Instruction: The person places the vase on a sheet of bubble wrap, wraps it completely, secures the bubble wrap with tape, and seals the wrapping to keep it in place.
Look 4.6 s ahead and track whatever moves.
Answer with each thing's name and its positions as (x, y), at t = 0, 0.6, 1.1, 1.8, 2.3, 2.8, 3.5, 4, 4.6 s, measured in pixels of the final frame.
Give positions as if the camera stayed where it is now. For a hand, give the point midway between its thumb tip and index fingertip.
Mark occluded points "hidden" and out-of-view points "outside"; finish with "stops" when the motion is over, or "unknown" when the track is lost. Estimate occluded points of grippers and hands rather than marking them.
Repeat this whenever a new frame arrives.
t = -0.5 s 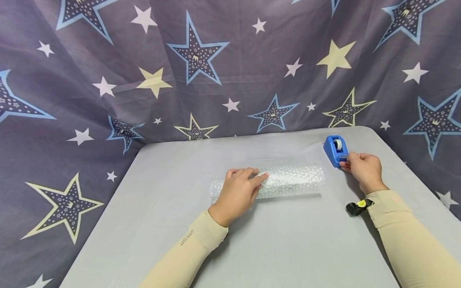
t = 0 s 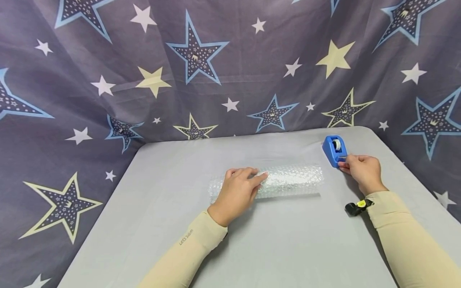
piece of clear tape: (341, 158) (340, 162) (344, 159) (308, 152) (271, 178) (270, 184) stops
right hand: (339, 159) (338, 163) (340, 158) (301, 151) (266, 178) (264, 185) (266, 188) (267, 189) (271, 193)

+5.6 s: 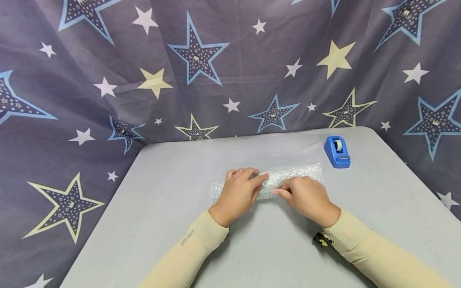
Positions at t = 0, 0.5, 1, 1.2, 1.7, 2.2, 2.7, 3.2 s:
bubble-wrapped vase: (267, 182) (267, 182) (267, 181) (267, 181) (268, 182) (264, 188) (266, 193) (266, 193)
left hand: (259, 180) (259, 180) (259, 180) (255, 176) (244, 171) (248, 180) (254, 191) (254, 192)
right hand: (272, 195) (276, 198) (281, 205) (278, 209) (268, 200) (274, 185) (267, 180) (266, 182)

